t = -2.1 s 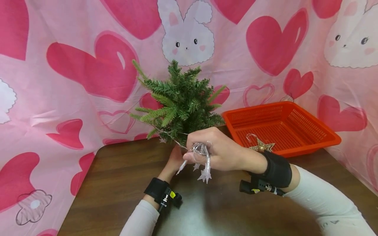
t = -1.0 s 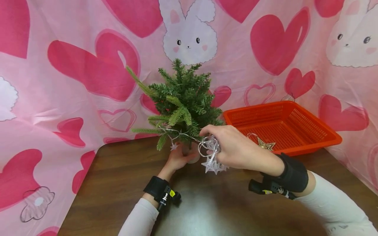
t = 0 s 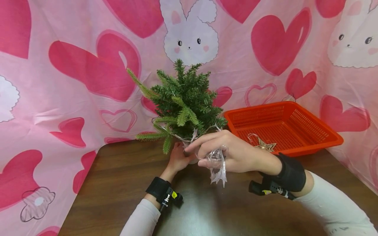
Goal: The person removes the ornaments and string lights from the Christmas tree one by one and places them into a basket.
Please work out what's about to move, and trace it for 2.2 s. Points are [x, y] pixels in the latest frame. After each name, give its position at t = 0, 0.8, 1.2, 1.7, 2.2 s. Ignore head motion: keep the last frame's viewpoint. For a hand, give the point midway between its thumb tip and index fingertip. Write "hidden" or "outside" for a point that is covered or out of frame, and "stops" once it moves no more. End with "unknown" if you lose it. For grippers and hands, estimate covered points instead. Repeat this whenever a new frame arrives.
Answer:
star string lights: [217, 161] [225, 153] [215, 152] [214, 145] hidden
right hand: [200, 166] [203, 151] [212, 139] [223, 136] unknown

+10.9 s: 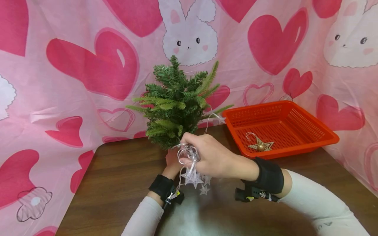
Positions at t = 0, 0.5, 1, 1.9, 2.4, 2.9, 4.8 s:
star string lights: [190, 162] [199, 153] [190, 159] [197, 164] [201, 178] [198, 197] [198, 172]
left hand: [184, 155] [181, 140] [186, 161] unknown
right hand: [182, 158] [207, 146] [195, 156] [183, 165] [184, 178] [184, 199] [195, 170]

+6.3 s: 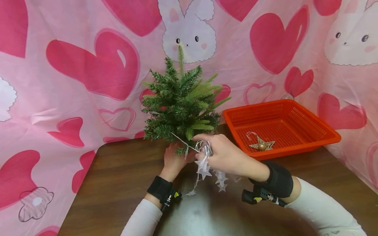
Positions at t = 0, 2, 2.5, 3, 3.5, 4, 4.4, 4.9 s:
star string lights: [204, 157] [213, 167] [215, 163] [205, 152] [205, 158] [204, 155] [210, 154] [205, 161]
right hand: [193, 152] [195, 168] [197, 153] [203, 145] [191, 151] [190, 147] [195, 145] [197, 156]

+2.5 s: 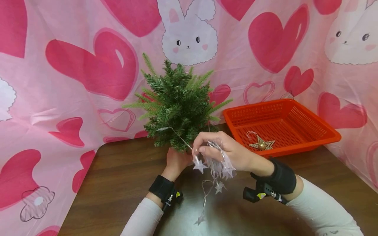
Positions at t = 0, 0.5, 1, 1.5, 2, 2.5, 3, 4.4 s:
star string lights: [215, 163] [204, 151] [205, 158] [203, 155] [210, 154] [205, 160] [208, 158] [222, 162]
right hand: [196, 153] [202, 144] [191, 151] [190, 147] [195, 145] [196, 156] [193, 146] [198, 162]

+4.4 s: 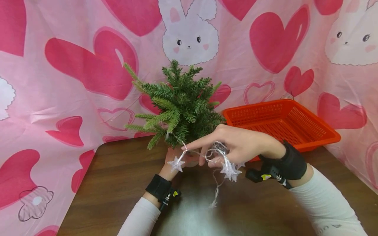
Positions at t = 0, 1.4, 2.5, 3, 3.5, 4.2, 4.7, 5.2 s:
small artificial Christmas tree: [181, 107] [182, 107] [184, 106] [183, 106] [190, 106] [190, 107] hidden hidden
star string lights: [221, 159] [218, 149] [204, 151] [199, 147] [214, 147] [193, 175] [188, 183] [201, 174]
left hand: [190, 156] [194, 152] [194, 151] [191, 161] [196, 151] [198, 151] unknown
right hand: [198, 159] [214, 141] [184, 145] [184, 140] [188, 138] [189, 162] [180, 174] [190, 171]

